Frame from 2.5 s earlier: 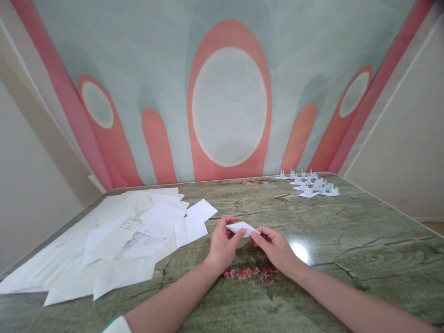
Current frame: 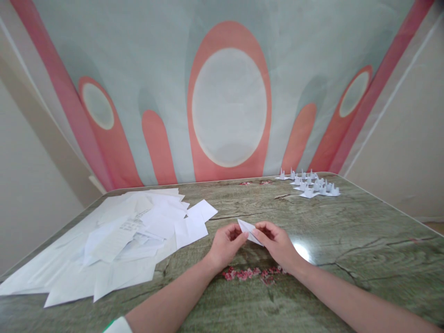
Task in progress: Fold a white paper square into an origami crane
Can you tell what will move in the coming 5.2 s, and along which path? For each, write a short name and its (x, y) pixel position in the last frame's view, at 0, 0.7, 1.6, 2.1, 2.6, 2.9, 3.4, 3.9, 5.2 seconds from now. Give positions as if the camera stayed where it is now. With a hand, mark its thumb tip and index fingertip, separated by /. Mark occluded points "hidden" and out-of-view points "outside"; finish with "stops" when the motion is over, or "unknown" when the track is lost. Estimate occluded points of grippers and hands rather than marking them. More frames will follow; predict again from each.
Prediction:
left hand: (250, 234)/(249, 235) (250, 235)/(246, 237) (247, 235)/(244, 232) (253, 241)/(251, 238) (252, 241)/(252, 240) (247, 234)/(245, 235) (243, 231)/(246, 232) (245, 235)/(250, 233) (250, 245)/(254, 224)
right hand: (254, 231)/(253, 233) (256, 229)/(257, 234) (254, 234)/(257, 248) (254, 234)/(255, 247) (254, 236)/(256, 249) (254, 233)/(253, 245) (254, 231)/(253, 242) (254, 231)/(252, 240) (256, 227)/(251, 235)

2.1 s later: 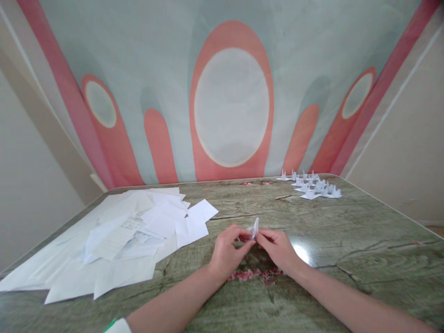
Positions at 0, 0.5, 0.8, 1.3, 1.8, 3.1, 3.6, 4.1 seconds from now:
left hand: (253, 242)/(252, 238) (252, 242)/(253, 240) (248, 235)/(246, 235) (244, 231)/(246, 232) (246, 235)/(250, 234) (250, 246)/(255, 225) (249, 240)/(252, 225) (250, 239)/(256, 228)
right hand: (255, 234)/(256, 248) (255, 237)/(256, 250) (255, 234)/(254, 245) (255, 232)/(253, 242) (255, 232)/(253, 240) stops

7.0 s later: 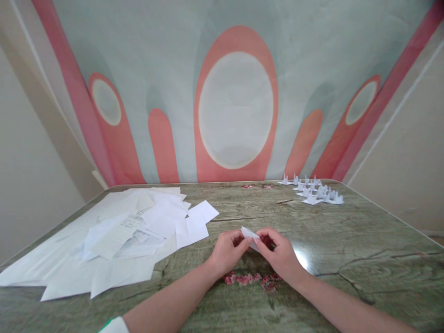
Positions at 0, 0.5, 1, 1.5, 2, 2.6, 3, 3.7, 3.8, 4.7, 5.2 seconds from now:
partly folded white paper crane: (251, 238) (250, 234) (249, 233) (250, 233) (250, 233) (250, 232) (249, 232) (249, 234) (248, 234) (248, 229) (252, 236)

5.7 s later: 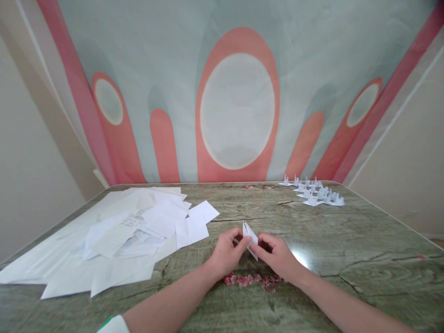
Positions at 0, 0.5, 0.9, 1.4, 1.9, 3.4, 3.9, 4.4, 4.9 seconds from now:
partly folded white paper crane: (250, 239) (250, 236) (250, 242) (250, 244) (253, 250) (248, 245) stops
left hand: (251, 238)/(251, 242) (250, 236)/(249, 239) (253, 239)/(250, 237) (252, 240)/(252, 243) (255, 244)/(257, 251) (256, 244)/(255, 246) (253, 239)/(255, 245) (254, 239)/(254, 247) (252, 239)/(254, 241)
right hand: (252, 246)/(258, 254) (250, 250)/(259, 263) (255, 240)/(255, 248) (256, 240)/(256, 248) (259, 237)/(255, 235) (262, 241)/(259, 241) (257, 239)/(255, 242) (258, 239)/(255, 244) (258, 238)/(257, 241)

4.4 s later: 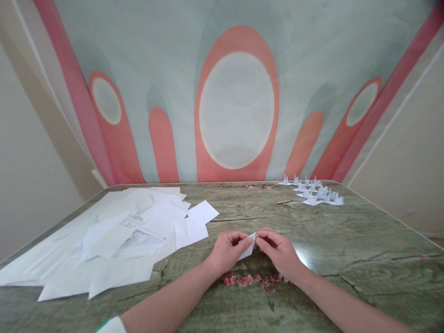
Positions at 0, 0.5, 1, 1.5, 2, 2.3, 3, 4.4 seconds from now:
partly folded white paper crane: (248, 246) (248, 243) stops
left hand: (254, 239)/(253, 247) (251, 239)/(253, 241) (252, 241)/(257, 237) (252, 239)/(257, 239) (253, 240)/(257, 240) (253, 240)/(257, 240) (252, 238)/(256, 241) (255, 241)/(256, 247)

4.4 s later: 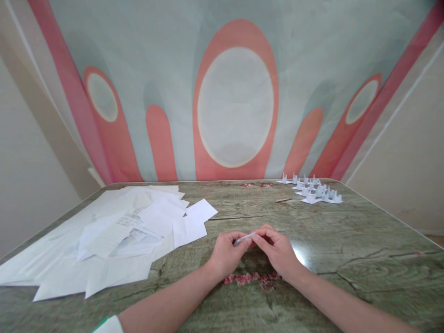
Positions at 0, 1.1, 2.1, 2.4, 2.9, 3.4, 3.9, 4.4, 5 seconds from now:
partly folded white paper crane: (245, 239) (245, 238) (250, 224) (246, 219) (250, 224) (250, 222) (254, 231) stops
left hand: (253, 240)/(254, 246) (253, 241)/(252, 244) (256, 222)/(255, 235) (252, 216)/(253, 224) (250, 217)/(252, 231) (251, 216)/(254, 227) (259, 225)/(261, 222) (257, 225)/(260, 220) (256, 223)/(258, 221)
right hand: (255, 236)/(253, 243) (256, 234)/(255, 242) (257, 218)/(256, 228) (251, 221)/(250, 226) (255, 224)/(255, 233) (249, 232)/(254, 242) (260, 218)/(255, 217) (259, 222)/(255, 218) (260, 222)/(258, 220)

